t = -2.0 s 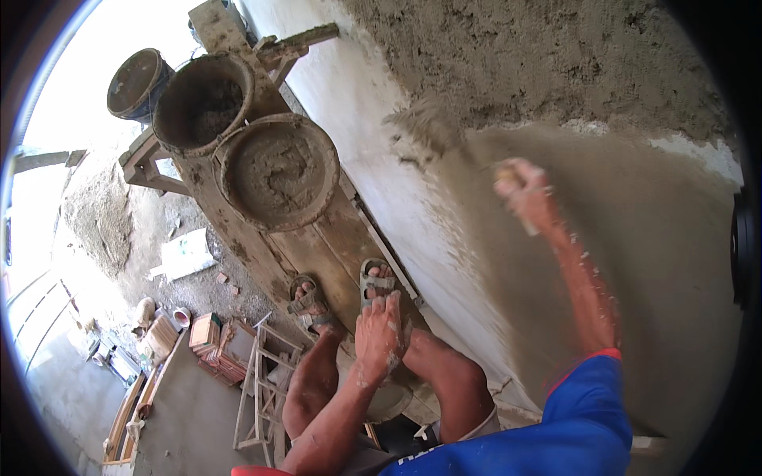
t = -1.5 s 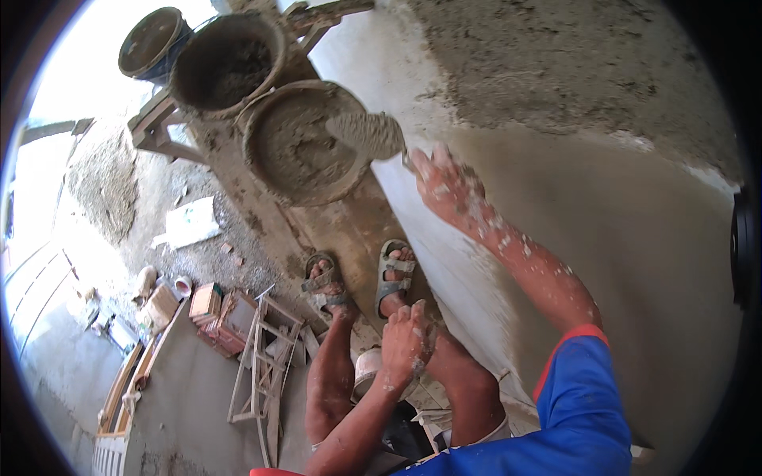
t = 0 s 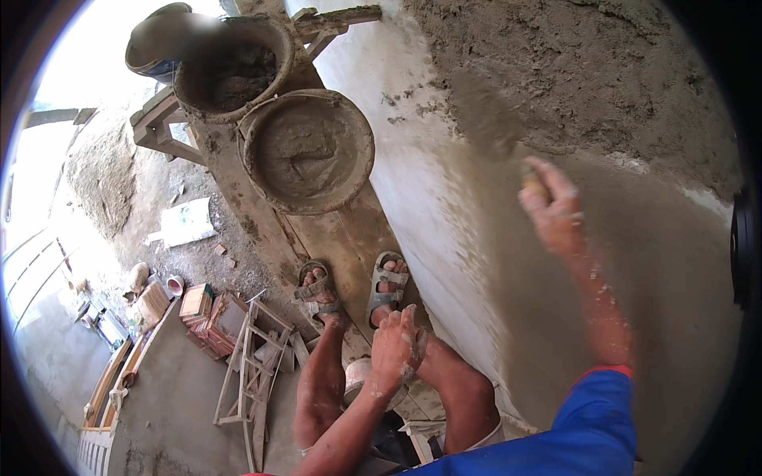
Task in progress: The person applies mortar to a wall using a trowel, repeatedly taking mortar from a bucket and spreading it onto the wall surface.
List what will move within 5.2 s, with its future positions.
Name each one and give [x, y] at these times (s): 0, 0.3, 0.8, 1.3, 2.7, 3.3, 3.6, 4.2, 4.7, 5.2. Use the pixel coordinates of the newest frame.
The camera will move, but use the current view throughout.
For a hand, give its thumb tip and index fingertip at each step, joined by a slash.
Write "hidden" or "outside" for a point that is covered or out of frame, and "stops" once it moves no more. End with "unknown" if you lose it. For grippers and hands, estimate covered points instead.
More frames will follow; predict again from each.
pointed trowel with wooden handle: [493, 129] [336, 137] [328, 156] [393, 82] [347, 150] [512, 125] [447, 122] [538, 113] [544, 80] [358, 116]
left hand: [420, 333]/[409, 306] [423, 338]/[409, 311] [421, 335]/[407, 305] [355, 334]/[341, 294] [385, 358]/[373, 323] [386, 355]/[379, 320] [382, 351]/[372, 316] [419, 348]/[411, 316] [412, 326]/[403, 298] [424, 339]/[419, 323]
right hand: [525, 186]/[527, 156] [374, 166]/[371, 157] [370, 184]/[375, 170] [440, 105]/[437, 95] [413, 183]/[412, 159] [526, 175]/[533, 159] [456, 156]/[463, 144] [548, 174]/[563, 152] [556, 108]/[558, 96] [398, 148]/[391, 133]

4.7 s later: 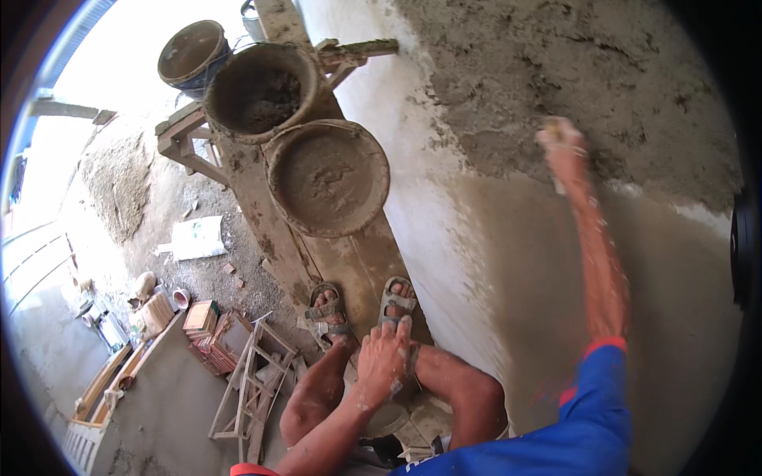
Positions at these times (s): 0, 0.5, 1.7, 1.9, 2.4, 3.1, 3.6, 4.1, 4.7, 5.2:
pointed trowel with wooden handle: [530, 115] [362, 153] [522, 68] [435, 105] [329, 186] [353, 178] [580, 125] [347, 167] [322, 192] [456, 260]
left hand: [410, 349]/[401, 322] [421, 361]/[417, 346] [392, 350]/[384, 316] [409, 359]/[399, 330] [419, 363]/[408, 340] [412, 353]/[403, 326] [395, 354]/[396, 328] [416, 364]/[407, 341] [417, 368]/[408, 342] [423, 347]/[417, 321]
right hand: [540, 141]/[543, 129] [398, 183]/[392, 169] [524, 88]/[529, 80] [482, 146]/[483, 125] [361, 205]/[356, 198] [431, 216]/[431, 183] [589, 171]/[593, 143] [372, 192]/[367, 182] [371, 219]/[366, 198] [523, 294]/[522, 261]

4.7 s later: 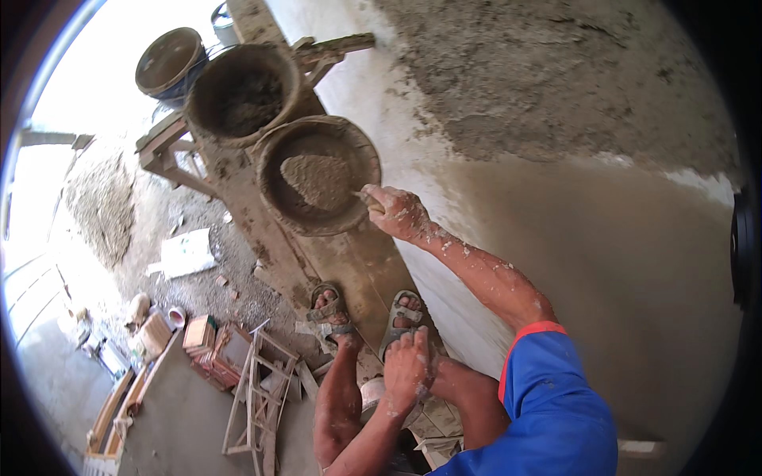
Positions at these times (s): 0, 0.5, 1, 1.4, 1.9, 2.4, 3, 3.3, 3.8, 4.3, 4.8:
pointed trowel with wooden handle: [329, 183] [476, 241] [470, 215] [353, 149] [320, 184] [463, 232] [642, 221] [417, 180] [338, 167] [340, 202] [439, 186]
mortar-coated white bucket: [319, 176] [319, 176] [319, 176] [319, 176] [319, 176] [319, 176] [319, 176] [319, 176] [320, 175] [328, 197] [335, 268]
left hand: [436, 355]/[426, 330] [441, 333]/[434, 308] [444, 342]/[434, 319] [448, 348]/[433, 327] [450, 346]/[436, 323] [443, 337]/[432, 316] [428, 324]/[414, 309] [412, 316]/[394, 301] [315, 208]/[305, 201] [311, 237]/[301, 221] [289, 313]/[279, 287]
right hand: [380, 207]/[374, 187] [543, 270]/[538, 238] [522, 261]/[521, 229] [387, 174]/[382, 163] [368, 202]/[365, 192] [530, 272]/[536, 243] [662, 293]/[663, 253] [451, 216]/[444, 197] [365, 175]/[362, 168] [387, 227]/[388, 207] [575, 255]/[564, 192]

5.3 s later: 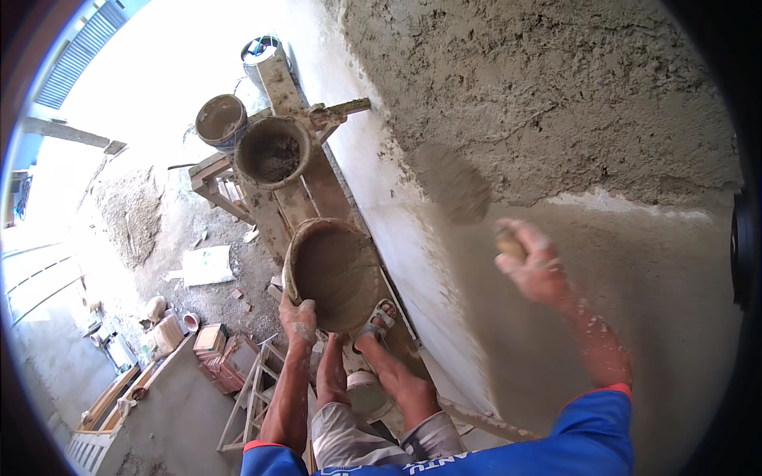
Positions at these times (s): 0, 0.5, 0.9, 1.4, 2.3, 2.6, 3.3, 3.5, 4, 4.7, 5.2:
pointed trowel with wooden handle: [462, 193] [407, 212] [379, 230] [346, 178] [385, 170] [369, 203] [335, 142] [406, 86] [372, 154] [356, 167] [393, 118]
mortar-coated white bucket: [332, 275] [383, 244] [370, 193] [326, 175] [338, 173] [337, 140] [286, 149] [286, 163] [320, 143] [331, 123] [286, 183]
left hand: [324, 297]/[316, 278] [347, 269]/[335, 243] [340, 230]/[333, 207] [305, 217]/[302, 197] [324, 213]/[320, 190] [319, 190]/[316, 167] [265, 205]/[261, 188] [260, 214]/[256, 199] [302, 195]/[302, 177] [306, 179]/[307, 160] [257, 224]/[254, 205]
right hand: [522, 250]/[521, 220] [449, 242]/[438, 225] [411, 259]/[407, 239] [399, 209]/[403, 183] [429, 201]/[423, 186] [394, 223]/[393, 204] [385, 156]/[382, 138] [441, 100]/[447, 96] [415, 182]/[406, 171] [394, 199]/[394, 179] [466, 138]/[458, 121]

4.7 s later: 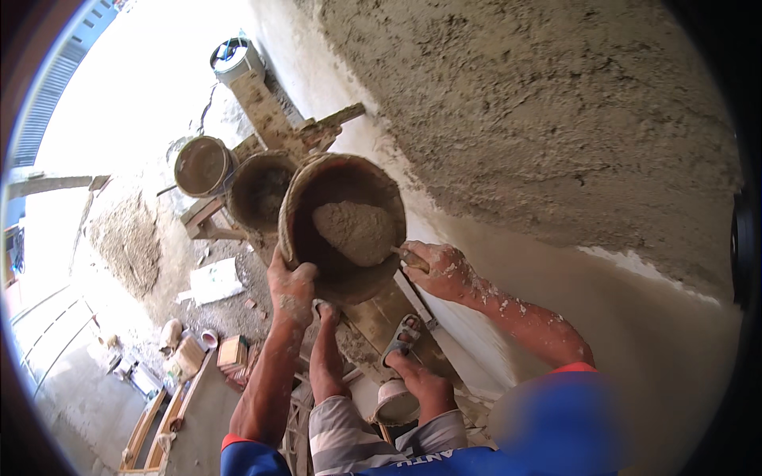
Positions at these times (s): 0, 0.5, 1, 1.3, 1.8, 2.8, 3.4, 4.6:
pointed trowel with wooden handle: [366, 236] [421, 218] [420, 236] [395, 228] [358, 207] [374, 188] [355, 202] [407, 175]
mortar-coated white bucket: [343, 228] [295, 277] [318, 280] [370, 240] [335, 191] [317, 216] [352, 173] [355, 207]
left hand: [315, 266]/[308, 236] [267, 306]/[256, 283] [289, 315]/[282, 291] [329, 280]/[315, 244] [298, 237]/[291, 205] [288, 252]/[282, 226] [307, 216]/[300, 181] [316, 250]/[308, 213]
right hand: [413, 270]/[410, 245] [508, 244]/[497, 214] [487, 277]/[480, 252] [439, 260]/[426, 241] [408, 245]/[406, 215] [449, 213]/[436, 193] [404, 234]/[398, 205] [472, 218]/[458, 197]

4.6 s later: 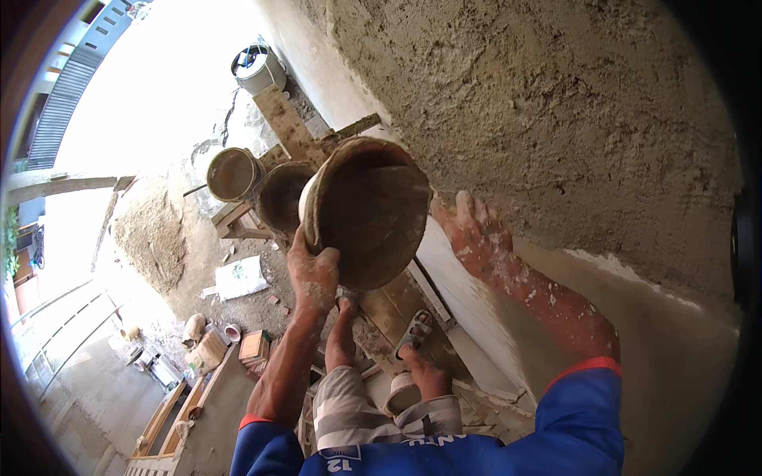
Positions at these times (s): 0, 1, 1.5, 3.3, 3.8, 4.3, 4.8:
pointed trowel with wooden handle: [407, 187] [432, 276] [700, 193] [492, 343] [513, 338] [475, 326] [456, 345]
mortar-coated white bucket: [366, 214] [378, 231] [371, 255] [401, 309] [463, 331] [480, 353] [458, 336]
left hand: [334, 248]/[328, 218] [331, 286]/[321, 250] [325, 302]/[314, 267] [374, 347]/[362, 318] [418, 376]/[405, 342] [439, 392]/[431, 356] [421, 375]/[412, 338]
right hand: [463, 222]/[450, 205] [508, 331]/[509, 289] [682, 246]/[690, 209] [569, 353]/[567, 322] [547, 374]/[546, 345] [492, 352]/[490, 334] [499, 349]/[495, 333]

